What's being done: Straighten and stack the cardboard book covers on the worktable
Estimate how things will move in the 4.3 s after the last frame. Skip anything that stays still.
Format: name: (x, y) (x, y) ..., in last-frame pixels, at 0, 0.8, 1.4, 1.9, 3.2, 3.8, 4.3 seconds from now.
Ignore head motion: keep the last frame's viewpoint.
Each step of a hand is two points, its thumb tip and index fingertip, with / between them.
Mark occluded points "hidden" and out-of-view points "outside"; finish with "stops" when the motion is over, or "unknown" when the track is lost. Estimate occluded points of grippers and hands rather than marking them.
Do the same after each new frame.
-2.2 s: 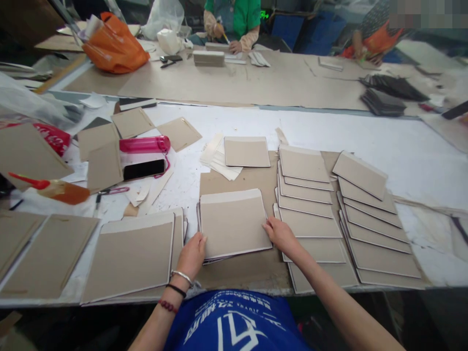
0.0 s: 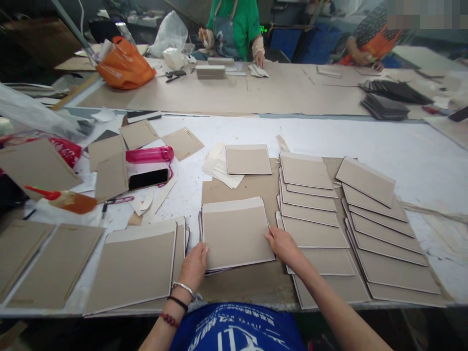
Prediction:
left hand: (205, 249)/(206, 257) (204, 255)/(223, 240) (203, 256)/(224, 239) (203, 254)/(224, 240) (216, 263)/(216, 238) (220, 263)/(219, 237) (220, 263)/(219, 237)

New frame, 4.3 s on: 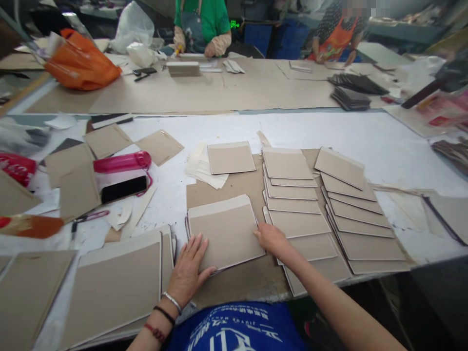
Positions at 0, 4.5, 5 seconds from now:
cardboard book cover with grey edge: (225, 234) (229, 151) (229, 151)
left hand: (211, 266)/(208, 241) (161, 182)/(160, 176) unknown
right hand: (256, 232)/(258, 232) (180, 140)/(180, 141) (174, 140)/(177, 143)

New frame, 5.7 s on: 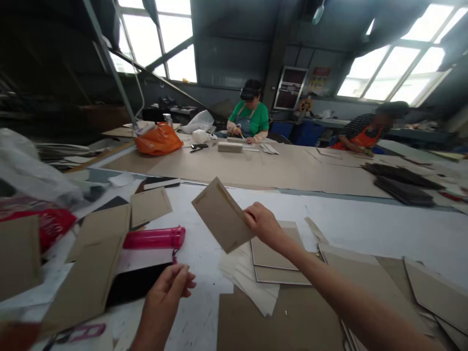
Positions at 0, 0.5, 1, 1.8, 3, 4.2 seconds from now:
brown cardboard sheet with glue strips: (223, 214) outside hidden outside outside outside
left hand: (188, 268)/(187, 268) outside unknown
right hand: (247, 212)/(246, 220) outside unknown

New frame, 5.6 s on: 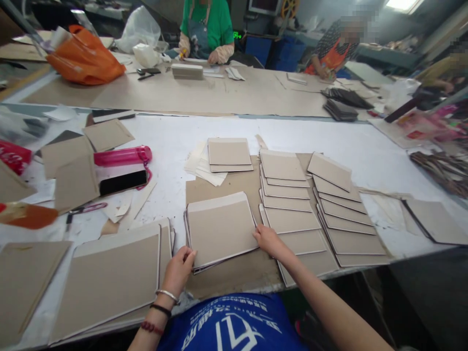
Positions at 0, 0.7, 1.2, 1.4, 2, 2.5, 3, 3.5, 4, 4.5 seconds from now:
left hand: (197, 251)/(193, 260) (197, 251)/(194, 260) (196, 251)/(193, 259) (196, 250)/(193, 259) (196, 250)/(193, 259) (190, 254)/(202, 235) (194, 258)/(218, 241) (198, 257)/(217, 241) (194, 252)/(192, 234) (203, 252)/(197, 240)
right hand: (256, 233)/(256, 235) (255, 234)/(256, 234) (256, 233)/(256, 234) (256, 234)/(256, 234) (255, 234)/(255, 233) (257, 233)/(256, 234) (256, 232)/(258, 233) (221, 230)/(220, 212) (234, 219)/(236, 205) (247, 219)/(250, 209)

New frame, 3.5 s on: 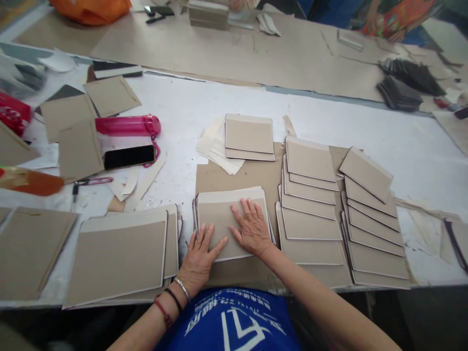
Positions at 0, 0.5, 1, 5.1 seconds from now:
brown cardboard sheet with glue strips: (231, 228) (229, 230) (230, 230) (251, 129)
brown cardboard sheet with glue strips: (80, 150) (80, 150) (80, 150) (127, 115)
left hand: (204, 253)/(226, 241) (200, 248)/(199, 229) (210, 251)/(204, 235) unknown
right hand: (231, 229)/(232, 208) (247, 219)/(251, 203) (261, 220)/(264, 208) (146, 128)/(154, 138)

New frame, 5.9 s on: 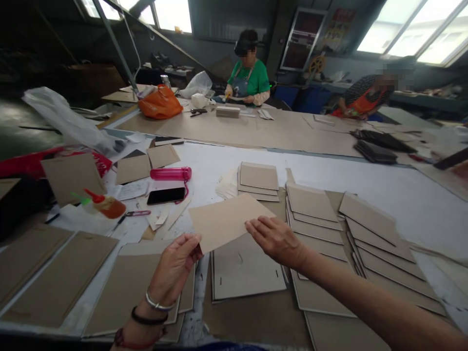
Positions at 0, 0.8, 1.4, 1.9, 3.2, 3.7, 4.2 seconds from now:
brown cardboard sheet with glue strips: (230, 220) (247, 262) stops
left hand: (200, 236)/(200, 242) (221, 276)/(216, 287) stops
right hand: (256, 233)/(246, 225) (282, 265)/(285, 272) (280, 269)/(283, 276) (279, 269)/(281, 276) stops

